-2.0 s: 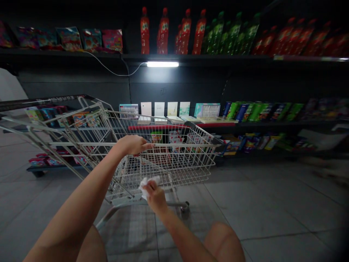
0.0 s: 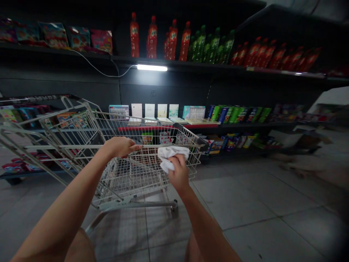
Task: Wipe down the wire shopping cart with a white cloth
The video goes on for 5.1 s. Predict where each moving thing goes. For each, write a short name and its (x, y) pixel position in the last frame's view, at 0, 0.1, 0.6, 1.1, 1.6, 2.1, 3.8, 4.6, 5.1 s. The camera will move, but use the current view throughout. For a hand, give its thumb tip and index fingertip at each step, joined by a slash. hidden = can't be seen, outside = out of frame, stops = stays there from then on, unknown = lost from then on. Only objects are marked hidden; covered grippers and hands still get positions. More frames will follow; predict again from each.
wire shopping cart: (117, 156) (116, 156) (116, 157) (110, 159) (108, 162) (104, 167) (108, 162) (105, 164) (106, 165)
white cloth: (172, 156) (167, 153) (167, 145) (194, 149) (213, 150) (186, 179) (193, 171) (181, 184) (184, 163)
left hand: (142, 147)/(131, 154) (141, 148)/(129, 154) (139, 149)/(129, 155) (136, 151)/(124, 158) (122, 156)/(109, 165) (121, 157)/(111, 162) (162, 157)/(148, 165) (156, 165)/(140, 172) (154, 168)/(139, 176)
right hand: (170, 166)/(165, 160) (168, 163)/(163, 158) (167, 157)/(161, 144) (192, 155)/(191, 146) (210, 160)/(205, 147) (180, 185)/(184, 175) (190, 178)/(190, 173) (182, 186)/(180, 186) unknown

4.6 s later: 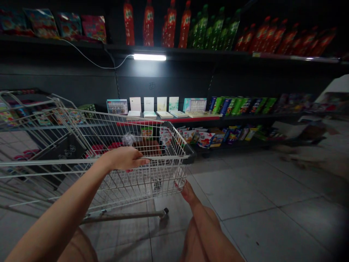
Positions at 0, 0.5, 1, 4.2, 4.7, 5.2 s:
wire shopping cart: (98, 162) (98, 163) (98, 163) (119, 175) (131, 177) (130, 177)
white cloth: (180, 179) (183, 158) (186, 137) hidden hidden (144, 228)
left hand: (151, 161)/(135, 168) (149, 165)/(134, 172) (150, 165)/(136, 171) (130, 238)/(111, 220) (123, 223)/(107, 206) (117, 223)/(102, 199)

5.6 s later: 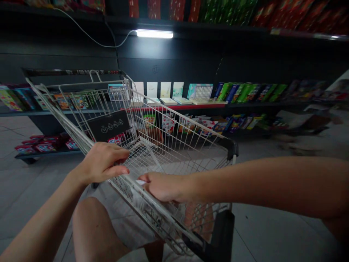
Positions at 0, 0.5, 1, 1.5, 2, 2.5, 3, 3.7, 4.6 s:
wire shopping cart: (145, 156) (145, 160) (145, 171) (144, 166) (149, 177) (142, 176) (140, 176) (137, 169) (135, 170)
white cloth: (150, 198) (168, 203) (199, 212) (236, 221) (213, 228) (183, 241) (178, 234) (158, 225) (157, 220)
left hand: (129, 171)/(118, 166) (131, 163)/(115, 165) outside/(202, 260) outside outside outside outside (85, 260)/(79, 252) (132, 241)/(115, 239)
right hand: (141, 195)/(137, 197) (161, 205)/(157, 207) unknown

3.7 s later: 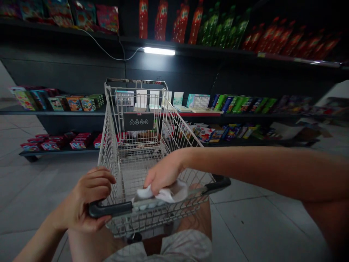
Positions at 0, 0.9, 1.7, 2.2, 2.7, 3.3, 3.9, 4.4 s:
wire shopping cart: (146, 154) (145, 154) (142, 156) (140, 158) (139, 159) (138, 161) (143, 159) (144, 157)
white cloth: (161, 195) (160, 193) (161, 194) (154, 201) (163, 204) (180, 225) (212, 200) (209, 191)
left hand: (109, 212)/(105, 206) (142, 202)/(129, 203) (126, 204)/(111, 203) (119, 203)/(105, 204) (112, 205)/(97, 206) (104, 206)/(88, 208) (181, 215)/(169, 204) (182, 217)/(166, 210)
right hand: (156, 198)/(156, 199) (150, 198)/(144, 203) (159, 198)/(153, 202) (157, 204)/(136, 207) (163, 199)/(142, 205) (200, 215)/(192, 238) (187, 196)/(181, 201) (190, 187)/(187, 200)

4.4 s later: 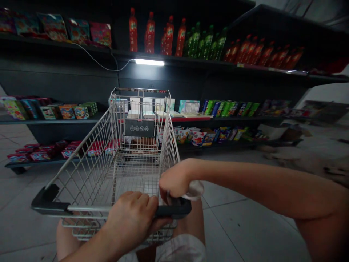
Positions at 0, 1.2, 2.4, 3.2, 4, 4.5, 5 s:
wire shopping cart: (131, 162) (128, 166) (148, 159) (156, 154) (152, 148) (150, 148) (148, 147)
white cloth: (192, 191) (160, 195) (139, 191) (141, 169) (123, 179) (126, 174) (128, 170)
left hand: (166, 218)/(150, 211) (129, 243)/(115, 251) (114, 216)/(104, 208) (120, 192)/(111, 192) (121, 158)/(111, 171) (112, 154)/(102, 167) (113, 154)/(105, 165)
right hand: (174, 188)/(172, 202) (171, 185)/(166, 195) (155, 192)/(145, 189) (149, 182)/(142, 176) (128, 186)/(121, 183) unknown

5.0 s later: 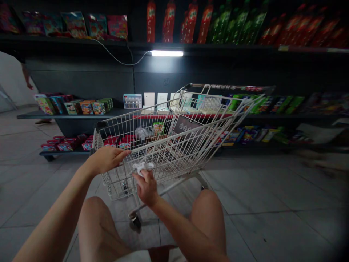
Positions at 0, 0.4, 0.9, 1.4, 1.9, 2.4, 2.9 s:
white cloth: (143, 169) (167, 148) (169, 151) (172, 146) (141, 145) (168, 139) (188, 129)
right hand: (143, 181)/(138, 172) (170, 157)/(168, 144) (172, 158)/(165, 148) (176, 155)/(167, 143) (147, 150)/(138, 143) (174, 148)/(167, 138) (189, 139)/(189, 128)

